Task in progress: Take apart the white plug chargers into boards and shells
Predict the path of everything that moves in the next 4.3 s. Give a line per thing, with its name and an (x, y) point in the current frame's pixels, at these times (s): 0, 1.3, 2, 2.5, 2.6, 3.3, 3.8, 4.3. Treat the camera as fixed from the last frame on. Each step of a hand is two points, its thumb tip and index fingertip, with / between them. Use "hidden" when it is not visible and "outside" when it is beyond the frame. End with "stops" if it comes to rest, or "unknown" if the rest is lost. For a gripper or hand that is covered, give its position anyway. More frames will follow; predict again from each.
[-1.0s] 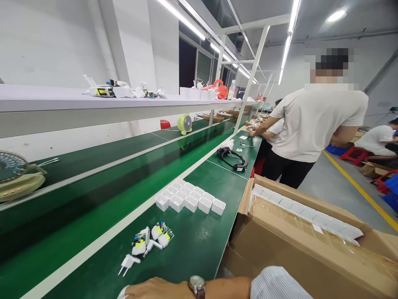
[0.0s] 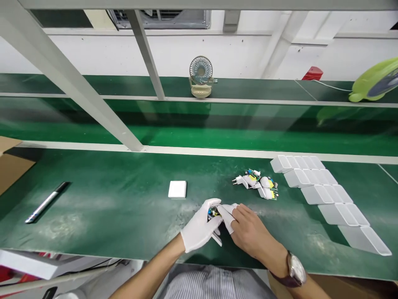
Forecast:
charger circuit board with white plug cap: (214, 214) (213, 218) (202, 219) (202, 219) (202, 219) (202, 219) (202, 219) (211, 213)
black tweezers: (229, 213) hidden (242, 207) (188, 201) (180, 200) (87, 190) (96, 186) (100, 178)
left hand: (223, 216)/(220, 203) (216, 215)/(220, 210) (205, 196)/(207, 180) (186, 209)/(189, 211) (168, 201)/(172, 203) outside/(43, 189) (99, 192)/(99, 185) (140, 186)/(135, 172)
right hand: (235, 223)/(234, 232) (231, 223)/(229, 235) (249, 216)/(238, 204) (214, 216)/(201, 215) (212, 213)/(201, 204) unknown

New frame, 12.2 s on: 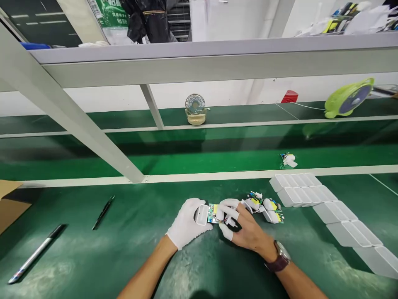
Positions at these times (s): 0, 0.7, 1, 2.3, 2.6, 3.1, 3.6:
right hand: (227, 223)/(221, 207) (224, 227)/(216, 212) stops

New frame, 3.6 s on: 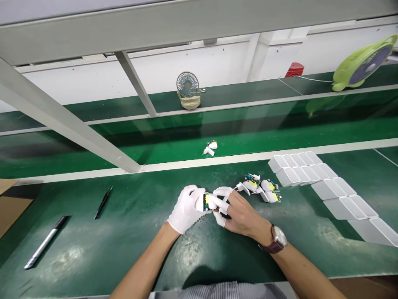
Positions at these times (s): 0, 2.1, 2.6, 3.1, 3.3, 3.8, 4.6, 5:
charger circuit board with white plug cap: (209, 202) (194, 203) (214, 188) (210, 192) (208, 194) (204, 199) (203, 194) (208, 193)
white charger shell: (200, 203) (202, 202) (211, 200) (212, 201) (212, 202) (202, 209) (204, 207) (207, 207)
charger circuit board with white plug cap: (211, 147) (240, 183) (236, 187) stops
left hand: (210, 208)/(204, 191) (239, 173)/(241, 173) (214, 209)/(203, 180) (214, 212)/(207, 191) (215, 212)/(207, 191) (174, 195)/(178, 182) (213, 225)/(197, 194) (213, 216)/(204, 193)
right hand: (220, 210)/(209, 199) (210, 213)/(210, 213) (221, 194)/(213, 188) (221, 196)/(214, 193) (220, 196)/(213, 194) (213, 212)/(205, 206) (214, 200)/(208, 197) (215, 200)/(205, 204)

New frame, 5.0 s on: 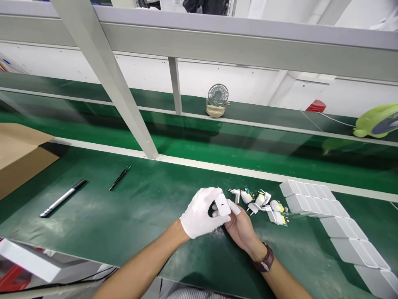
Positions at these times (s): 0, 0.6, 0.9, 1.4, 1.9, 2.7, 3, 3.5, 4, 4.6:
charger circuit board with white plug cap: (224, 192) (229, 193) (212, 205) (214, 205) (214, 205) (208, 190) (207, 185) (200, 189) (200, 189) (203, 190)
white charger shell: (222, 204) (221, 201) (210, 217) (214, 214) (214, 214) (214, 191) (208, 192) (202, 196) (203, 199) (205, 201)
black tweezers: (120, 179) (120, 179) (120, 179) (130, 181) (215, 218) (278, 193) (263, 196) (245, 199) (239, 205) (245, 207)
left hand: (224, 215)/(222, 191) (218, 214)/(214, 185) (181, 192)/(178, 179) (126, 187)/(125, 190) (220, 219)/(211, 224) (222, 198)/(215, 183) (200, 176)/(210, 179) (189, 178)/(202, 184) (191, 179)/(208, 186) (194, 180)/(212, 188)
right hand: (229, 201)/(218, 202) (224, 209)/(222, 197) (217, 220)/(213, 211) (233, 219)/(233, 211) (227, 232)/(229, 215) (269, 191)/(251, 189) (256, 195)/(247, 188) (235, 203)/(227, 202) (228, 206)/(224, 201) (235, 208)/(229, 204)

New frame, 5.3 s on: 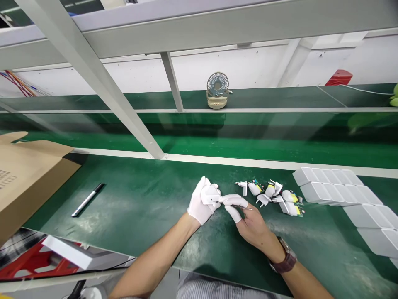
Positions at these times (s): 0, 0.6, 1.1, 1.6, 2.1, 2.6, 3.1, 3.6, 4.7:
charger circuit board with white plug cap: (210, 189) (209, 188) (208, 188) (208, 189) (204, 186) (203, 185) (219, 198) hidden hidden
white charger shell: (210, 197) (211, 197) (211, 200) (212, 204) (206, 195) (205, 194) (224, 199) (207, 188) (214, 187)
black tweezers: (238, 206) (237, 208) (230, 209) (230, 210) (244, 200) (240, 201) (254, 190) (251, 203) (207, 203)
left hand: (206, 177)/(215, 185) (208, 179)/(216, 186) (210, 190)/(216, 187) (212, 191)/(216, 189) (198, 178)/(208, 186) (196, 177)/(208, 184) (233, 215)/(223, 186) (210, 185)/(207, 177) (203, 190)/(210, 194)
right hand: (230, 209)/(223, 201) (229, 211)/(221, 202) (224, 214)/(216, 208) (223, 214)/(213, 208) (234, 205)/(234, 202) (233, 207)/(231, 200) (251, 193)/(243, 190) (242, 205)/(244, 192) (222, 218)/(214, 206)

